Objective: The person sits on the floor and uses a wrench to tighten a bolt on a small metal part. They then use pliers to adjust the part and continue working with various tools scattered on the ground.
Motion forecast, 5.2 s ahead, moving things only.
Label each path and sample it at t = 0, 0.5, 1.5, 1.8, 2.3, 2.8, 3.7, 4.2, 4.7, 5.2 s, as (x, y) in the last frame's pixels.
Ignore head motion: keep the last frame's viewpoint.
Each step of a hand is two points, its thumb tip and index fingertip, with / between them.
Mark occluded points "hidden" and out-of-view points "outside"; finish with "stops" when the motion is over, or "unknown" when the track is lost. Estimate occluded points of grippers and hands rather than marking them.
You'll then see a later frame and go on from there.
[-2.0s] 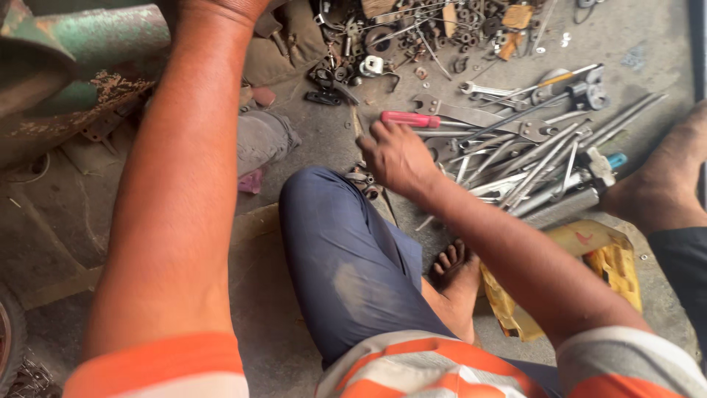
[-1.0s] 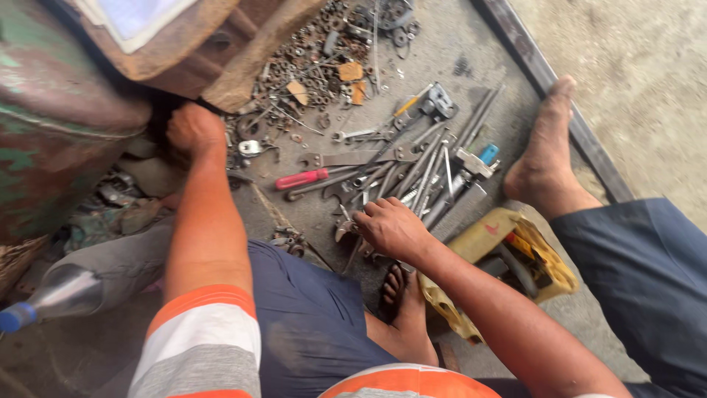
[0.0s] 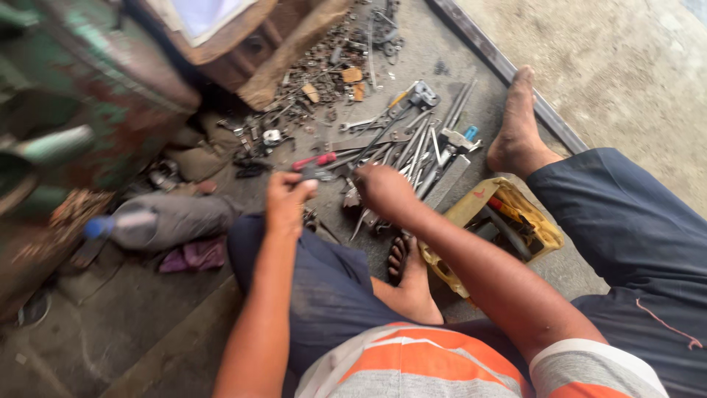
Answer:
dark metal lever with bracket: (313, 174) (345, 191) (342, 171) (352, 188) (357, 187) (359, 187) (363, 191) (353, 176) (358, 179) (360, 180)
left hand: (312, 184)/(298, 178) (343, 197)/(327, 186) (336, 187)/(335, 166) (347, 187)/(336, 175) (360, 190)/(351, 177) (362, 192)/(359, 178) (368, 193)/(360, 178) (363, 184)/(357, 184) (366, 193)/(357, 189) (366, 194)/(356, 186)
right hand: (362, 184)/(360, 179) (362, 201)/(350, 192) (364, 188)/(358, 185) (362, 197)/(355, 186) (371, 195)/(367, 186) (368, 201)/(363, 186) (370, 209)/(376, 201) (375, 197)/(381, 187) (377, 201)/(381, 197) (378, 203)/(381, 198)

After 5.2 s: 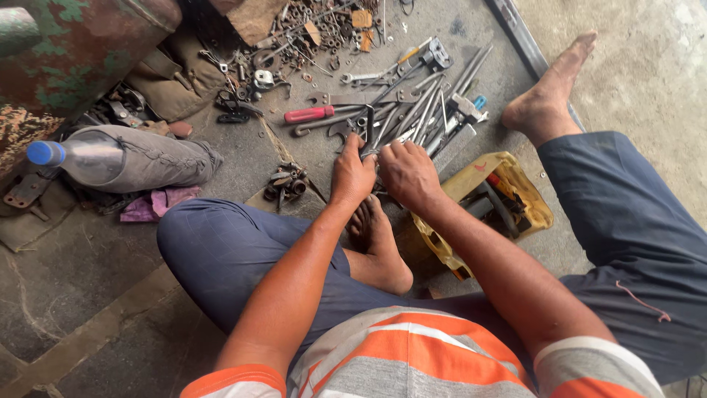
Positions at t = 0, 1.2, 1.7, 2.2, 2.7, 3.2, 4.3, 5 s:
left hand: (371, 156)/(361, 146) (375, 148)/(364, 136) (379, 151)/(369, 139) (376, 149)/(366, 136) (375, 148)/(367, 137) (376, 148)/(376, 129) stops
right hand: (385, 166)/(389, 161) (382, 138)/(378, 156) (389, 142)/(389, 154) (397, 142)/(391, 154) (392, 152)/(397, 150) (388, 138)/(384, 154) (398, 138)/(391, 152) (388, 134)/(382, 152)

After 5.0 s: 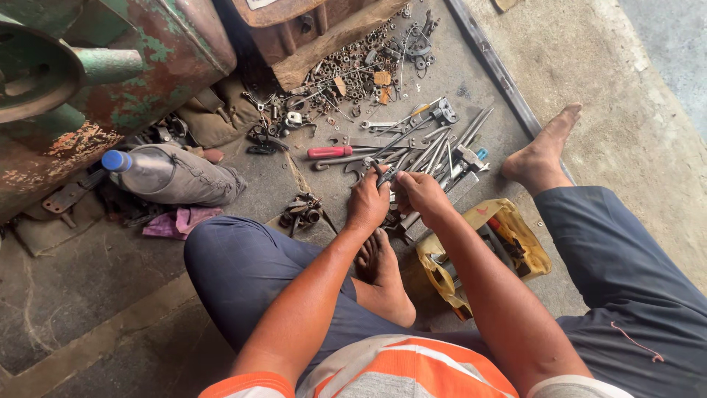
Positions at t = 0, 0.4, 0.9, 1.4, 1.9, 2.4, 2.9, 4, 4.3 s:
left hand: (387, 181)/(384, 166) (384, 182)/(382, 167) (385, 187)/(384, 173) (389, 188)/(388, 173) (388, 188)/(391, 175) (384, 176)/(400, 170) (389, 175)/(397, 177) (394, 182)/(391, 170) (392, 182)/(394, 163)
right hand: (397, 170)/(391, 186) (398, 181)/(407, 179) (403, 191)/(403, 188) (401, 185)/(407, 186) (415, 181)/(408, 185) (408, 175)/(411, 186) (409, 187)/(412, 178) (408, 164)/(402, 169) (410, 168)/(409, 191)

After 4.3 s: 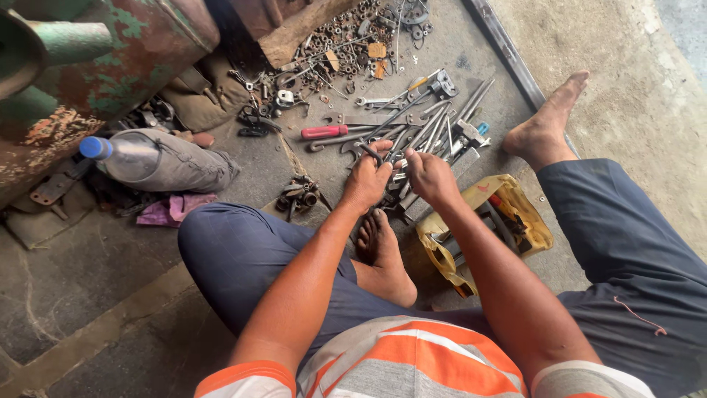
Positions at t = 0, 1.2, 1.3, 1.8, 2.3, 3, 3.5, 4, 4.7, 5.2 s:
dark metal lever with bracket: (381, 158) (391, 162) (391, 163) (394, 163) (402, 165) (356, 149) (368, 150) (383, 161) (347, 148) (346, 160)
left hand: (389, 164)/(391, 144) (392, 164)/(399, 151) (392, 165)/(398, 152) (393, 166)/(397, 153) (403, 166)/(406, 153) (374, 149)/(375, 143) (384, 153)/(380, 142) (400, 161)/(400, 162) (365, 143)/(366, 142) (360, 152)/(356, 152)
right hand: (408, 148)/(407, 173) (409, 159)/(397, 175) (406, 158)/(397, 172) (404, 168)/(410, 168) (421, 170)/(426, 174) (440, 164)/(444, 157) (465, 159)/(434, 166) (422, 174)/(424, 180) (421, 114)/(422, 111) (438, 48)/(436, 40)

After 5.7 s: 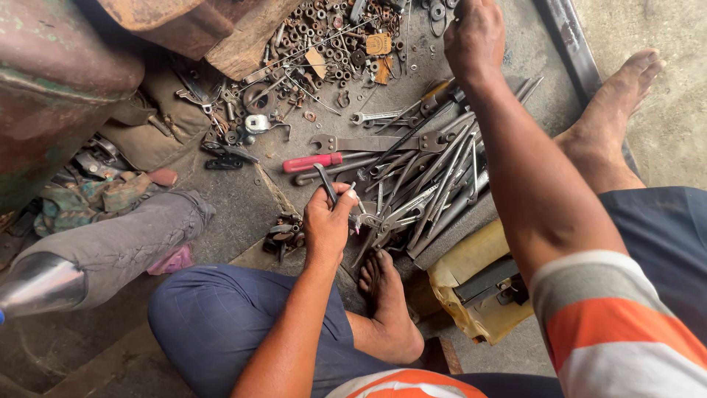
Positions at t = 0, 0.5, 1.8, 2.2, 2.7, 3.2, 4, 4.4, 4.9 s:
dark metal lever with bracket: (335, 197) (345, 184) (384, 230) (394, 237) (400, 236) (421, 244) (397, 224) (298, 167) (318, 161)
red-handled screwdriver: (313, 163) (313, 163) (313, 163) (313, 163) (313, 163) (313, 163) (313, 163) (313, 163) (308, 144)
metal-handled hammer: (475, 185) (475, 185) (475, 185) (475, 185) (475, 185) (475, 185) (475, 185) (475, 185) (482, 167)
long black socket wrench: (412, 133) (412, 133) (412, 133) (412, 133) (412, 133) (412, 133) (412, 133) (412, 133) (391, 89)
wide flat steel spanner: (376, 144) (376, 144) (376, 144) (376, 144) (376, 144) (376, 144) (376, 144) (376, 144) (366, 104)
bunch of steel rods and wrenches: (440, 171) (440, 171) (440, 171) (440, 171) (440, 171) (440, 171) (440, 171) (440, 171) (431, 130)
left hand: (352, 192)/(350, 188) (365, 185)/(363, 182) (400, 240)/(400, 235) (408, 248)/(406, 242) (414, 253)/(411, 245) (434, 257)/(429, 247) (400, 239)/(400, 225) (324, 166)/(315, 149) (340, 167)/(332, 150)
right hand: (460, 20)/(459, 13) (370, 177)/(371, 172) (417, 241)/(415, 246) (419, 255)/(420, 239) (438, 250)/(422, 226) (462, 256)/(451, 244) (420, 243)/(419, 230) (423, 233)/(429, 190) (398, 191)/(410, 148)

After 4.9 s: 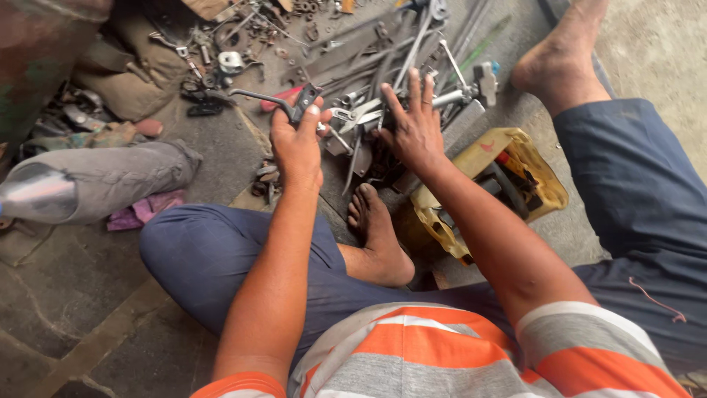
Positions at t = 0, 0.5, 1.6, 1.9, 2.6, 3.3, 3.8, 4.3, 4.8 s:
dark metal lever with bracket: (292, 107) (303, 109) (339, 124) (337, 126) (337, 135) (337, 142) (337, 139) (332, 140) (337, 137)
slim screwdriver with dark purple handle: hidden (426, 132) (412, 149) (406, 156) (374, 168) (376, 171) (378, 170) (378, 178) (373, 167)
metal-handled hammer: (455, 97) (440, 92) stops
blue-handled screwdriver: (493, 70) (479, 102) stops
long black socket wrench: (356, 28) (334, 16) stops
left hand: (314, 109)/(305, 96) (326, 111)/(316, 98) (364, 133)/(350, 120) (360, 131)/(342, 121) (356, 136)/(339, 130) (347, 141)/(336, 135) stops
right hand: (378, 138)/(383, 90) (422, 168)/(426, 142) (435, 132)/(440, 122) (412, 182)/(409, 154) (372, 184)/(371, 155) (378, 179)/(369, 165) (381, 177)/(373, 162) (379, 175)/(367, 158) (377, 185)/(368, 157)

